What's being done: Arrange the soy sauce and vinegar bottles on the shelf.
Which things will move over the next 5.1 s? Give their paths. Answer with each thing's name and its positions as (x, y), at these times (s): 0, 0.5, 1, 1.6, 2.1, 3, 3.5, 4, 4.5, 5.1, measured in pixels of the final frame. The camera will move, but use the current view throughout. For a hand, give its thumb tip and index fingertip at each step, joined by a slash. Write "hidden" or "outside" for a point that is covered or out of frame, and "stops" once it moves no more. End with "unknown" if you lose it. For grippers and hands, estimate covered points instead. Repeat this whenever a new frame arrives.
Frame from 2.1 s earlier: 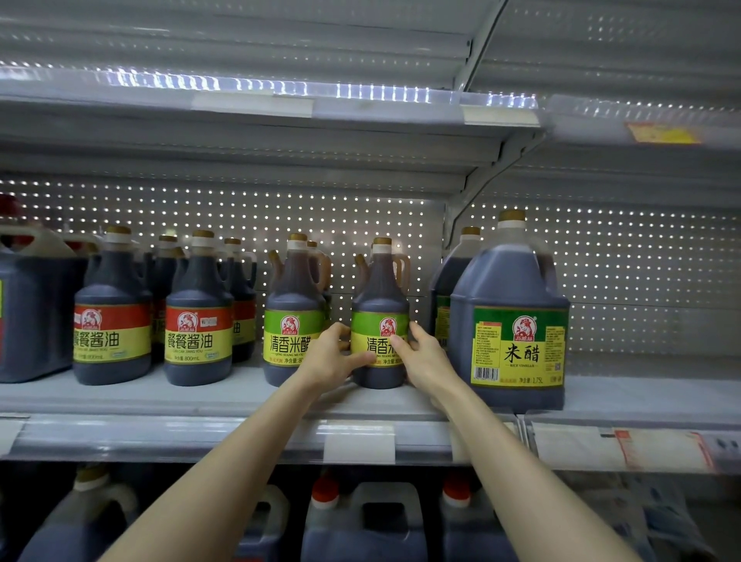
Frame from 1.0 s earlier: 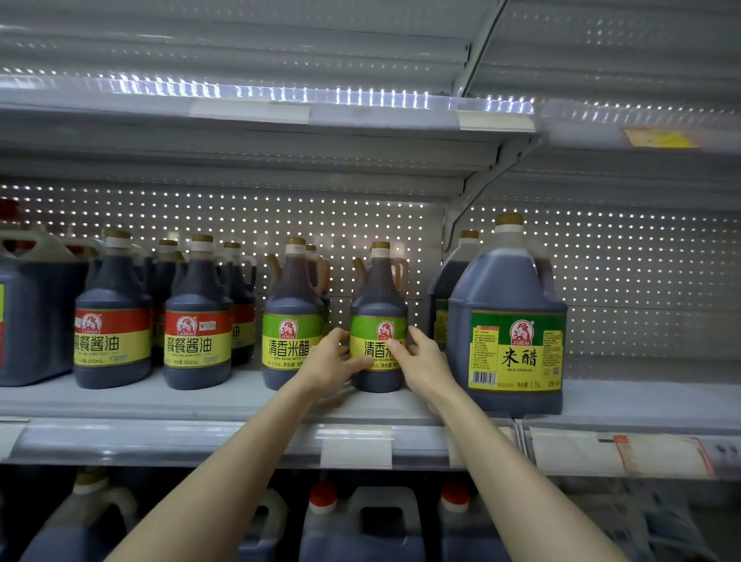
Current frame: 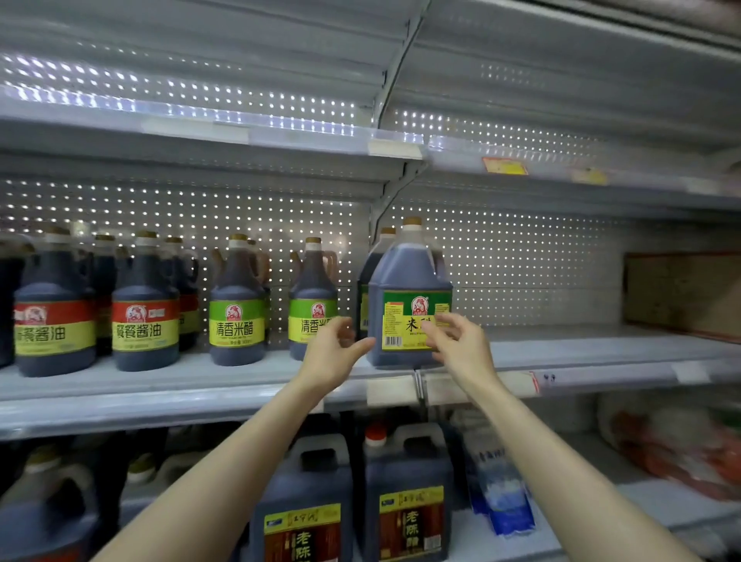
left hand: (374, 337)/(351, 316) (408, 333)/(365, 302) (401, 342)/(374, 304) (394, 334)/(374, 302) (392, 331)/(374, 304) (389, 330)/(379, 310) stops
right hand: (417, 319)/(426, 312) (441, 324)/(446, 306) (434, 330)/(437, 308) (425, 324)/(423, 306) (420, 323)/(419, 308) stops

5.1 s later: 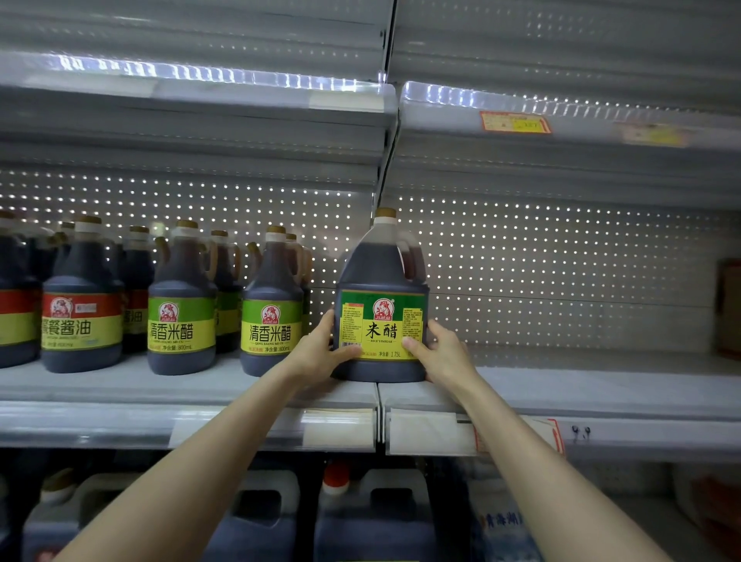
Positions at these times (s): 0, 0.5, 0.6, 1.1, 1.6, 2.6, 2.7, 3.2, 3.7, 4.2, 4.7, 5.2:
left hand: (360, 346)/(352, 318) (359, 336)/(341, 307) (356, 324)/(332, 297) (242, 354)/(219, 309) outside unknown
right hand: (401, 337)/(402, 326) (405, 331)/(412, 311) (410, 324)/(422, 299) (313, 315)/(331, 289) outside unknown

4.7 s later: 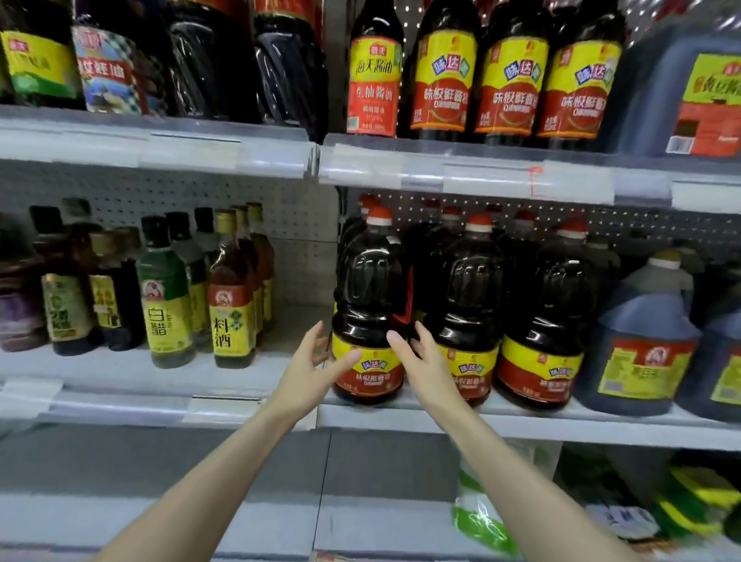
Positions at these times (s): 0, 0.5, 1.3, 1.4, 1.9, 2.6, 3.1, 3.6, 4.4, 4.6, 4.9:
left hand: (359, 351)/(324, 316) (363, 363)/(356, 327) (358, 360)/(353, 322) (356, 361)/(352, 323) (357, 359)/(352, 321) (355, 356)/(352, 322) (355, 357)/(352, 324) (356, 357)/(351, 323) (385, 358)/(376, 344) (419, 365)/(401, 348) (457, 370)/(420, 346)
right hand: (383, 326)/(411, 312) (383, 332)/(389, 312) (380, 335)/(387, 312) (379, 336)/(386, 313) (381, 337)/(385, 316) (381, 339)/(384, 318) (381, 339)/(383, 317) (382, 339)/(384, 318) (449, 341)/(450, 331) (485, 348)/(484, 340) (505, 359)/(506, 342)

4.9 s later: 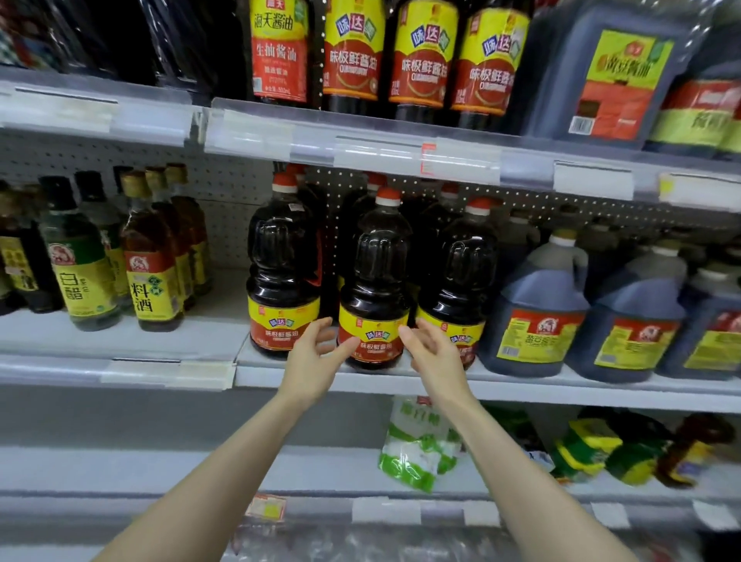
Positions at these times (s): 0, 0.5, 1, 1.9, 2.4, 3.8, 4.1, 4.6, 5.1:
left hand: (357, 336)/(332, 313) (372, 334)/(357, 300) (365, 333)/(355, 299) (359, 331)/(352, 299) (358, 331)/(351, 302) (358, 333)/(350, 302) (358, 332)/(348, 300) (358, 331)/(348, 299) (366, 323)/(347, 306)
right hand: (399, 326)/(410, 310) (391, 320)/(396, 295) (389, 311)/(396, 288) (383, 317)/(389, 293) (381, 316)/(390, 294) (383, 315)/(391, 293) (384, 314)/(392, 292) (383, 315)/(391, 293) (405, 321)/(413, 304)

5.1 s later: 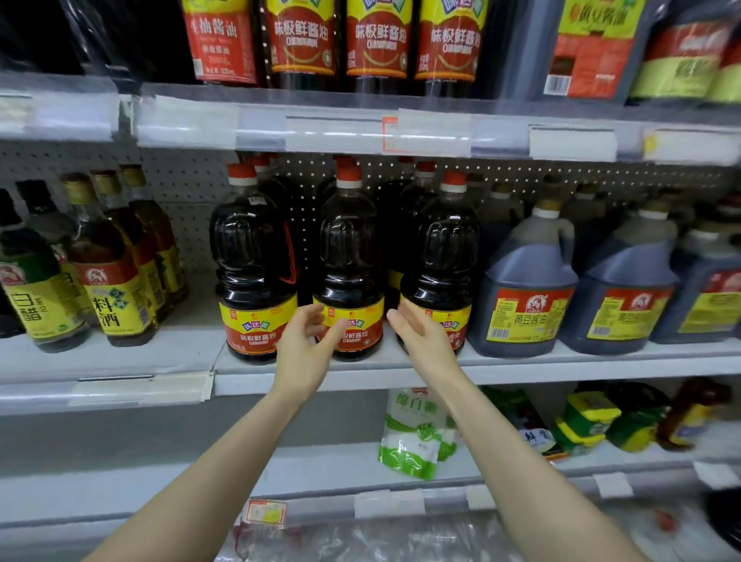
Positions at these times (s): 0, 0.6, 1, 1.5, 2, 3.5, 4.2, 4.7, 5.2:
left hand: (345, 318)/(325, 302) (438, 320)/(408, 302) (449, 328)/(424, 296) (436, 329)/(419, 296) (431, 323)/(413, 291) (428, 327)/(417, 297) (427, 327)/(414, 296) (430, 328)/(413, 304) (498, 317)/(472, 299)
right hand: (386, 312)/(396, 293) (486, 317)/(487, 303) (467, 316)/(466, 296) (452, 313)/(457, 284) (449, 309)/(453, 285) (454, 311)/(458, 286) (454, 311)/(458, 285) (462, 314)/(464, 290) (547, 308)/(547, 290)

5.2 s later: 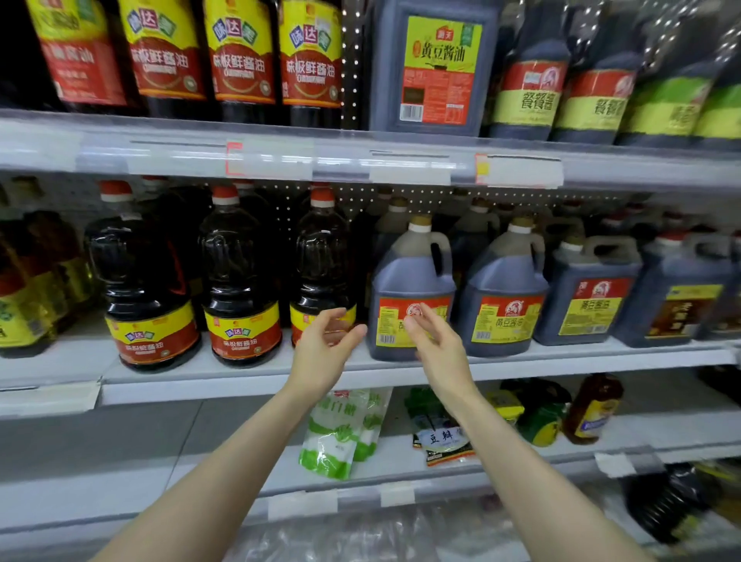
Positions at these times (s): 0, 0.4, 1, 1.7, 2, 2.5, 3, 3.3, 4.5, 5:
left hand: (361, 325)/(346, 308) (406, 327)/(379, 310) (410, 326)/(389, 295) (403, 327)/(375, 295) (398, 323)/(375, 292) (397, 324)/(379, 293) (397, 323)/(380, 293) (397, 323)/(380, 295) (394, 324)/(376, 296) (424, 328)/(400, 305)
right hand: (404, 316)/(416, 299) (455, 317)/(461, 298) (437, 315)/(450, 286) (434, 320)/(447, 286) (433, 317)/(447, 285) (434, 316)/(444, 288) (436, 314)/(446, 287) (433, 316)/(444, 292) (432, 319)/(442, 297) (480, 321)/(483, 306)

